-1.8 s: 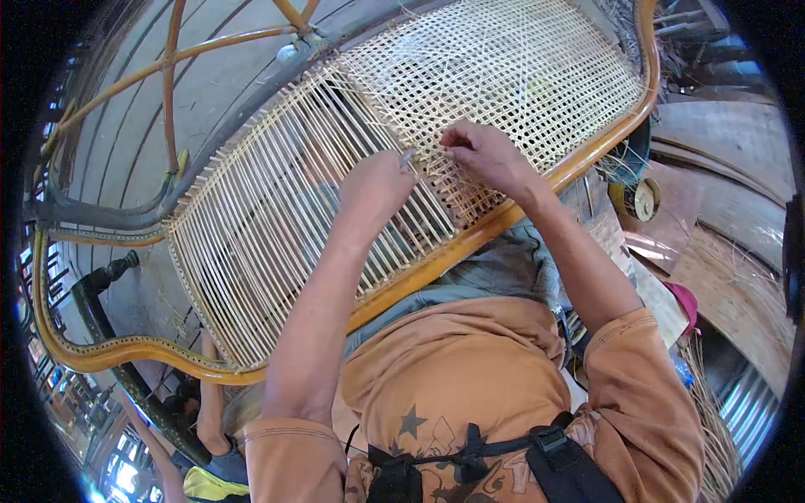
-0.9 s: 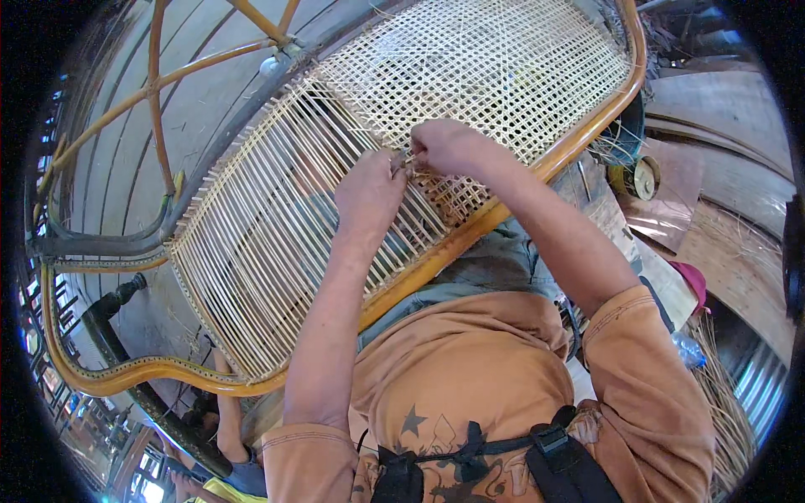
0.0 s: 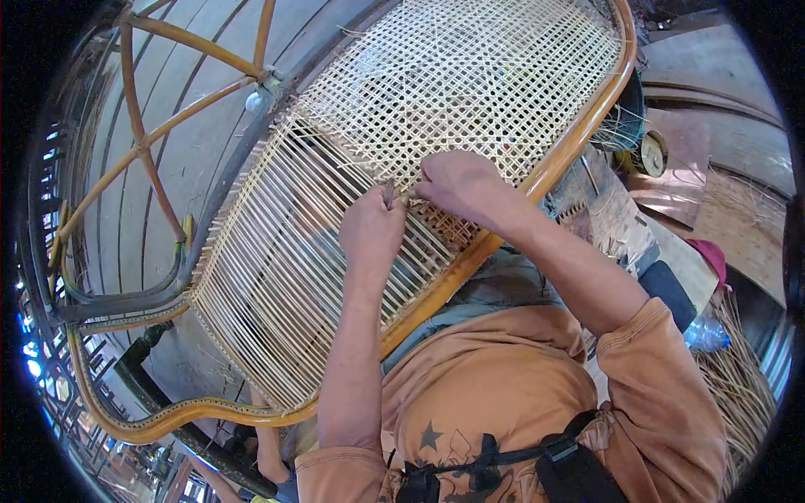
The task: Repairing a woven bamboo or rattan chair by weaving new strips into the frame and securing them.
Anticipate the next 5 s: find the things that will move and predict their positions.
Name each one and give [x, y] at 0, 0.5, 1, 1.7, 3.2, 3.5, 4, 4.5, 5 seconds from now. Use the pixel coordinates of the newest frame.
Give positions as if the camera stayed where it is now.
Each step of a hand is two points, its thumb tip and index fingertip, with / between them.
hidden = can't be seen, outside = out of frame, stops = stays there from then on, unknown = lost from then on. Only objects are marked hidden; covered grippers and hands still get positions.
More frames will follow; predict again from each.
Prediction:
knife with black wrapped handle: [387, 196] [392, 186] [366, 187] [372, 191] [332, 264] [346, 281] [413, 337] [409, 330] [400, 328]
scissors with black loop handles: hidden [589, 320] [589, 320] [604, 326] [537, 270] [586, 312] [594, 314] stops
thin stick with white tip: [589, 174] [589, 174] [589, 174] [589, 174] [589, 174] [589, 174] [589, 174] [582, 157] [576, 142]
left hand: [400, 198]/[391, 199] [402, 196]/[392, 198] [384, 194]/[376, 202] [392, 199]/[385, 203] [324, 207]/[333, 217] [316, 228]/[327, 233] [384, 279]/[405, 291] [400, 284]/[411, 292] [397, 282]/[403, 291]
right hand: [423, 190]/[437, 185] [438, 166]/[446, 162] [616, 260]/[616, 258] [603, 315]/[599, 299] [511, 271]/[521, 262] [583, 281]/[588, 268] [591, 172]/[592, 169] [576, 144]/[571, 140] [581, 145]/[577, 139]

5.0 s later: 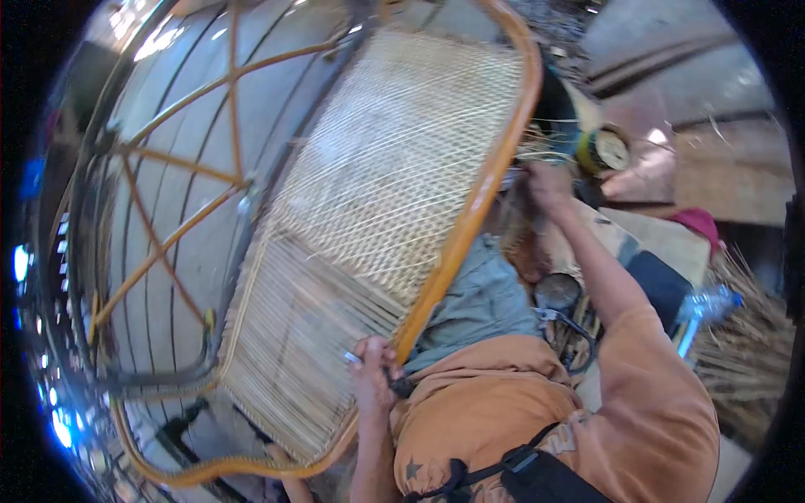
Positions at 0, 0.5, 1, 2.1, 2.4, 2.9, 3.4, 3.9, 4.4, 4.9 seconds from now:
knife with black wrapped handle: [384, 376] [419, 346] [355, 353] [370, 340] [370, 342] [373, 337] [370, 316] [353, 331] [354, 349] [354, 350]
thin stick with white tip: [516, 174] [453, 247] [333, 308] [364, 292] [360, 292] [365, 289] [368, 289] [354, 306] [352, 321] [353, 320]
left hand: [374, 339]/[382, 346] [431, 323]/[437, 319] [348, 319]/[364, 317] [379, 302]/[385, 312] [375, 303]/[381, 310] [380, 304]/[384, 308] [381, 304]/[382, 314] [367, 323]/[370, 329] [364, 337]/[370, 341] [361, 336]/[369, 341]
right hand: [526, 173]/[522, 168] [490, 253]/[483, 250] [376, 267]/[369, 259] [377, 270]/[377, 266] [379, 269]/[377, 266] [377, 270]/[376, 267] [378, 269]/[376, 266] [379, 266]/[372, 258] [378, 264]/[370, 258] [387, 261]/[376, 257]

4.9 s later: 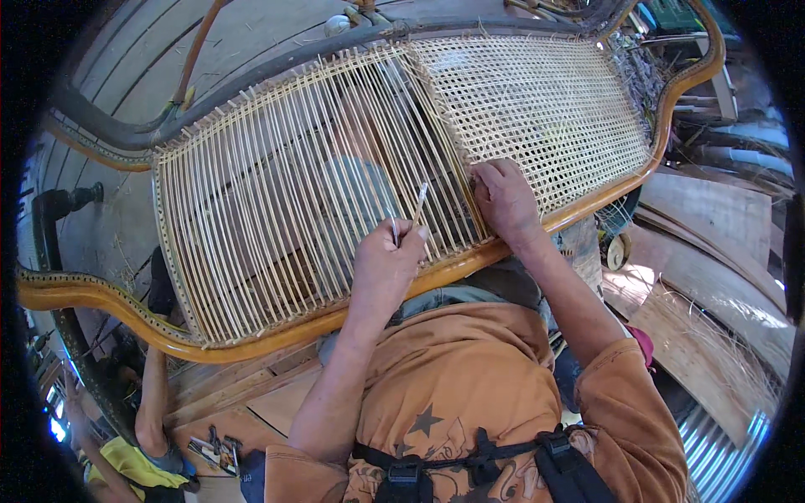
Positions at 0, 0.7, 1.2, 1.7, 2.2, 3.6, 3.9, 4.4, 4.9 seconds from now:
knife with black wrapped handle: [395, 236] [389, 274] [387, 282] [428, 269] [531, 264] hidden [420, 253] [429, 246] [433, 255]
thin stick with white tip: [419, 205] [407, 202] [394, 203] [430, 185] [534, 252] [580, 224] stops
left hand: [423, 228]/[418, 239] [416, 225]/[414, 237] [407, 223]/[408, 235] [456, 220]/[457, 221] [556, 272]/[548, 262] [459, 237]/[446, 208] [489, 237]/[465, 200] [495, 232]/[463, 184] [491, 235]/[462, 185]
right hand: [482, 182]/[477, 170] [480, 166]/[475, 161] [472, 174]/[469, 166] [493, 195]/[491, 180] [555, 275]/[545, 264] [587, 291]/[585, 290] [577, 215]/[573, 208] [476, 162]/[477, 159] [475, 169]/[473, 164]

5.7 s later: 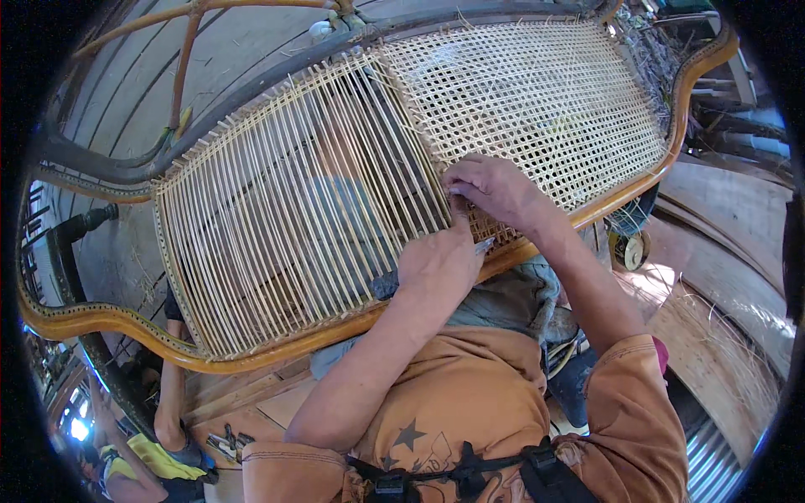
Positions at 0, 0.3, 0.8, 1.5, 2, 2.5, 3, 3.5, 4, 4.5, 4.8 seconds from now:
knife with black wrapped handle: [409, 275] [406, 272] hidden hidden [412, 265] [415, 270] [406, 271] [434, 321] [427, 308] [420, 295] [424, 288]
left hand: [480, 250]/[450, 232] [475, 245]/[445, 198] [468, 240]/[441, 192] [463, 238]/[434, 192] [475, 247]/[448, 197] [469, 252]/[449, 198] [467, 252]/[453, 226] [439, 321]/[426, 310] [443, 305]/[431, 300] [445, 299]/[441, 311] [446, 294]/[439, 306]
right hand: [461, 187]/[452, 182] [537, 170]/[535, 161] [577, 336]/[578, 334] [593, 319]/[589, 322] [511, 185]/[507, 187] [461, 178]/[464, 174] [456, 188]/[453, 183] [457, 185]/[452, 168] [475, 196]/[471, 176] [503, 292]/[501, 284] [527, 263]/[522, 256]

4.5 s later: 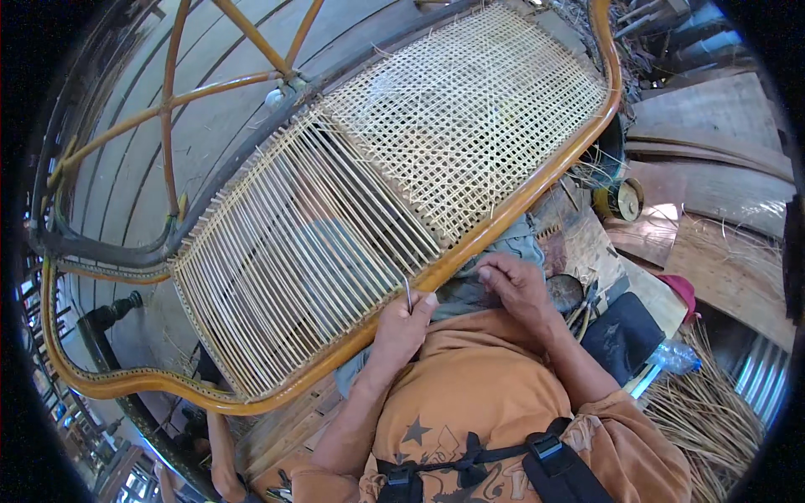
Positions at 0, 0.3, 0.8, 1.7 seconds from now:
knife with black wrapped handle: [409, 299] [412, 293] [422, 295] [425, 295]
right hand: [482, 275]/[479, 269] [494, 241]/[490, 237] [428, 198]/[435, 208] [444, 184]/[445, 194]

